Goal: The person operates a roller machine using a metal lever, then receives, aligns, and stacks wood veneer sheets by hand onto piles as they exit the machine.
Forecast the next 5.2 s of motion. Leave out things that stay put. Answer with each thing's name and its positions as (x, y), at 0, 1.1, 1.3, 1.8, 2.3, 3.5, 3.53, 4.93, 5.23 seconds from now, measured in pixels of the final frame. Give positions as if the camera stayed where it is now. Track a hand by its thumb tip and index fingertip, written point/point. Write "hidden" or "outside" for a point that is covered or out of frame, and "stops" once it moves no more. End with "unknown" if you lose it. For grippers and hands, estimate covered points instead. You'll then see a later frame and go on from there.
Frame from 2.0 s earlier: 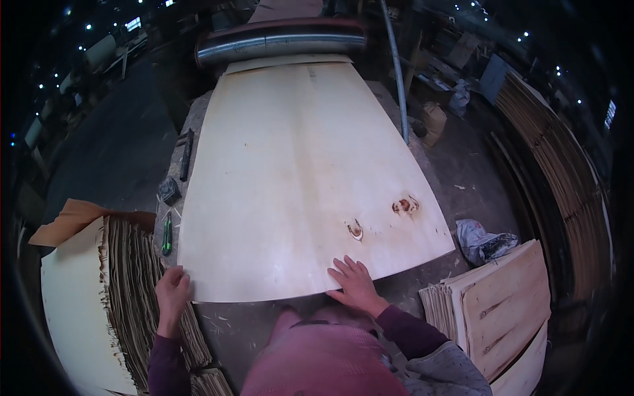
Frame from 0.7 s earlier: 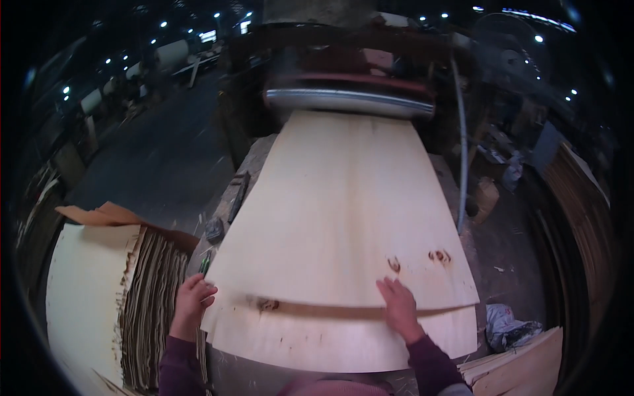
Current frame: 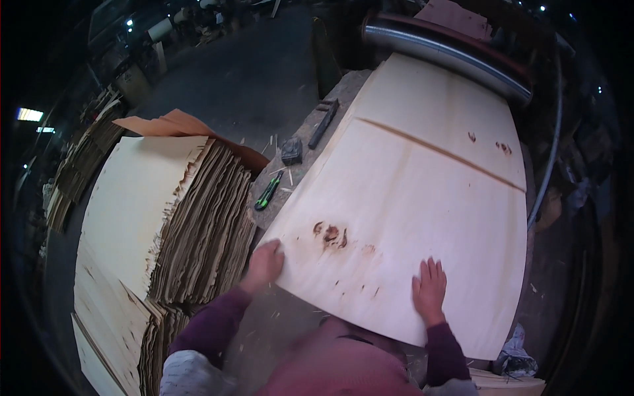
pale veneer sheet with knot cluster: (406, 218) (458, 186) (471, 155) (466, 119) (460, 101) hidden hidden hidden hidden
plain pale veneer sheet: hidden hidden (391, 307) (412, 239) (425, 206) (447, 137) (442, 137) (484, 77) (484, 77)
pale veneer sheet with two knots: hidden hidden hidden hidden hidden (390, 276) (390, 276) (452, 216) (472, 184)
left hand: (285, 255)/(280, 245) (256, 239)/(263, 240) (264, 221)/(270, 224) (273, 258)/(267, 261) (275, 262)/(285, 254) (249, 248)/(256, 247) (248, 252)/(254, 252) (250, 249)/(264, 247) (243, 212)/(261, 214)
right hand: (417, 279)/(425, 263) (432, 355)/(440, 327) (442, 297)/(449, 270) (434, 212)/(443, 198) (384, 340)/(406, 319) (466, 241)/(465, 218) (467, 232)/(465, 210) (421, 360)/(430, 335) (446, 337)/(451, 309)

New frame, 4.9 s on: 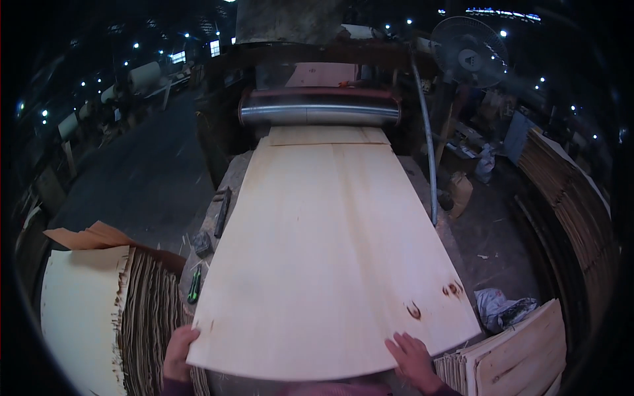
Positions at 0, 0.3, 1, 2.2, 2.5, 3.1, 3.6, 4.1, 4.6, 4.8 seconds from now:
pale veneer sheet with two knots: (327, 243) (330, 214) (315, 184) (327, 130) hidden hidden hidden hidden hidden hidden
pale veneer sheet with grey streak: hidden (337, 356) (308, 289) (329, 242) (328, 210) (318, 178) (316, 164) (316, 164) hidden hidden
pale veneer sheet with round brown knots: hidden hidden hidden hidden (340, 343) (320, 289) (314, 260) (334, 243) (334, 209) (330, 196)
left hand: (197, 332)/(208, 328) (180, 304)/(195, 302) (217, 329)/(215, 329) (200, 347)/(207, 344) (189, 303)/(199, 301) (221, 331)/(218, 329) (219, 322)/(219, 325) (218, 326)/(225, 315) (182, 309)/(198, 307) (195, 332)/(205, 332)
right hand: (398, 364)/(388, 341) (403, 335)/(389, 312) (356, 240)/(353, 230) (405, 367)/(394, 346) (391, 312)/(378, 289) (352, 236)/(350, 226) (365, 354)/(367, 337) (395, 351)/(389, 327) (393, 322)/(383, 298) (381, 274)/(372, 257)

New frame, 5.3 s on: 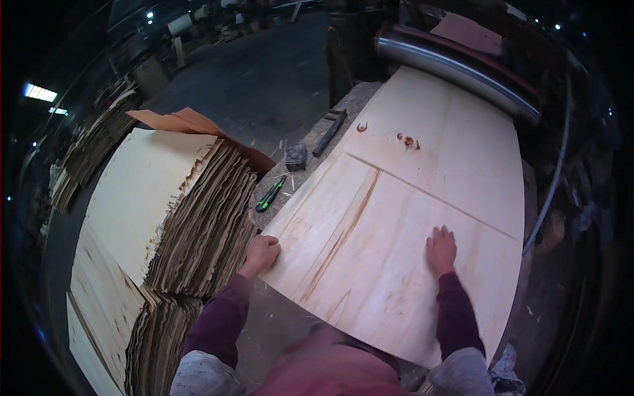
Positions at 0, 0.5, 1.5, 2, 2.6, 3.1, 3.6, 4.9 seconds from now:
pale veneer sheet with round brown knots: (441, 144) (459, 124) hidden hidden hidden hidden hidden hidden
veneer sheet with brown streak and split: (386, 252) (412, 236) (452, 173) (445, 145) (453, 116) (453, 116) hidden hidden
veneer sheet with brown edge streak: hidden hidden (380, 308) (389, 256) (412, 227) (428, 219) (447, 187) (462, 117)
pale veneer sheet with knots and specks: hidden hidden hidden hidden hidden hidden (369, 320) (406, 241)
left hand: (277, 246)/(273, 238) (282, 243)/(288, 238) (242, 228)/(251, 230) (264, 239)/(261, 232) (284, 234)/(279, 231) (280, 215)/(291, 212) (259, 186)/(272, 186) (270, 217)/(281, 221)
right hand: (431, 239)/(436, 228) (373, 353)/(395, 334) (452, 296)/(459, 269) (445, 236)/(451, 225) (387, 349)/(403, 336) (394, 352)/(414, 333) (428, 321)/(437, 296) (389, 351)/(407, 330)

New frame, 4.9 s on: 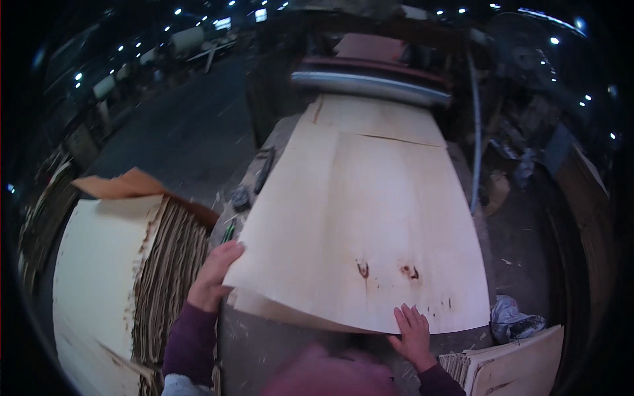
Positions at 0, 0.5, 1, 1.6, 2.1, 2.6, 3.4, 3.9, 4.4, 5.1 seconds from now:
pale veneer sheet with knots and specks: (362, 223) (381, 183) (391, 130) (374, 120) (374, 120) (374, 120) hidden hidden hidden hidden
pale veneer sheet with knots and specks: hidden hidden (370, 264) (368, 221) (363, 205) (381, 185) (399, 120) (406, 119) (406, 119) hidden
veneer sheet with ragged edge: hidden hidden hidden hidden hidden hidden (369, 255) (386, 224) (403, 212) (386, 169)
left hand: (238, 249)/(248, 251) (223, 261)/(233, 261) (246, 281)/(247, 282) (262, 287)/(262, 289) (256, 253)/(259, 256) (235, 285)/(246, 282) (251, 313)/(263, 305) (277, 305)/(286, 302) (275, 311)/(278, 304) (247, 314)/(258, 320)
right hand: (391, 337)/(398, 311) (422, 323)/(416, 296) (415, 232)/(410, 212) (385, 308)/(391, 290) (387, 338)/(397, 312) (400, 342)/(403, 324) (385, 215)/(386, 206) (374, 338)/(384, 315) (419, 330)/(414, 306) (410, 255)/(404, 235)

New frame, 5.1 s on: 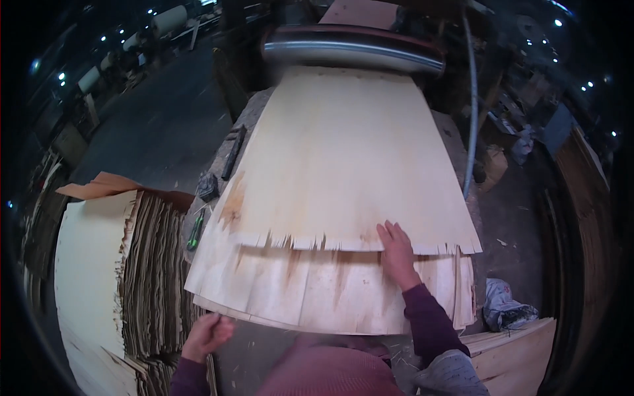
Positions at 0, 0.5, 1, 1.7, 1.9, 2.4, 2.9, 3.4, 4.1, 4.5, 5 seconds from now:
long grey metal lever pole: (474, 104) (474, 104) (474, 104) (474, 104) (474, 104) (474, 104) (474, 104) (474, 104) (489, 106) (509, 96) (480, 76)
veneer sheet with ragged edge: (347, 158) (337, 128) (361, 98) (361, 98) hidden hidden hidden hidden hidden hidden hidden
veneer sheet with rows of streaked knots: (332, 289) (323, 247) (341, 209) (341, 202) (345, 187) (343, 185) (354, 190) (353, 189) (345, 160) stops
left hand: (214, 313)/(225, 318) (193, 281)/(190, 276) (232, 281)/(238, 274) (229, 326)/(233, 308) (233, 292)/(241, 282) (287, 323)/(290, 319) (270, 314)/(282, 305) (271, 320)/(259, 316) (475, 174)/(468, 176) (515, 121)/(511, 123) (490, 102)/(486, 104)
right hand: (388, 248)/(381, 226) (368, 223)/(371, 210) (350, 337)/(362, 314) (387, 349)/(381, 329) (374, 326)/(372, 299) (426, 299)/(438, 284) (442, 278)/(456, 258) (435, 279)/(447, 261) (511, 222)/(510, 213) (518, 204)/(515, 201) (511, 173)/(508, 175)

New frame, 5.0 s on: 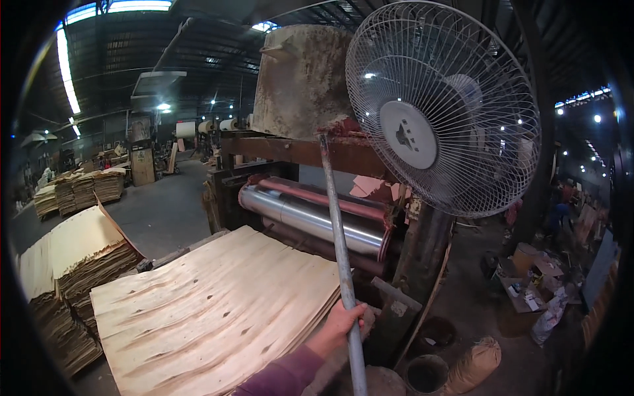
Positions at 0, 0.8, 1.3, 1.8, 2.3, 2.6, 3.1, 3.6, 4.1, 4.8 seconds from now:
long grey metal lever pole: (343, 262) (341, 226) (333, 237) (329, 234) (327, 234) (328, 234) (326, 235) (324, 234) stops
left hand: (367, 303)/(360, 306) (355, 248)/(345, 246) (344, 222)/(334, 221) (348, 200)/(338, 196) (348, 197)/(338, 194) (349, 198)/(338, 194) (347, 199)/(337, 195) (345, 200)/(335, 196) (341, 204)/(330, 198) (341, 205)/(330, 197)
right hand: outside (338, 364)/(329, 366) (324, 336)/(300, 338) (322, 306)/(298, 309) (321, 301)/(297, 304) (320, 302)/(297, 305) (318, 302)/(294, 306) (314, 305)/(291, 307) (307, 311)/(286, 313) (309, 312)/(284, 315)

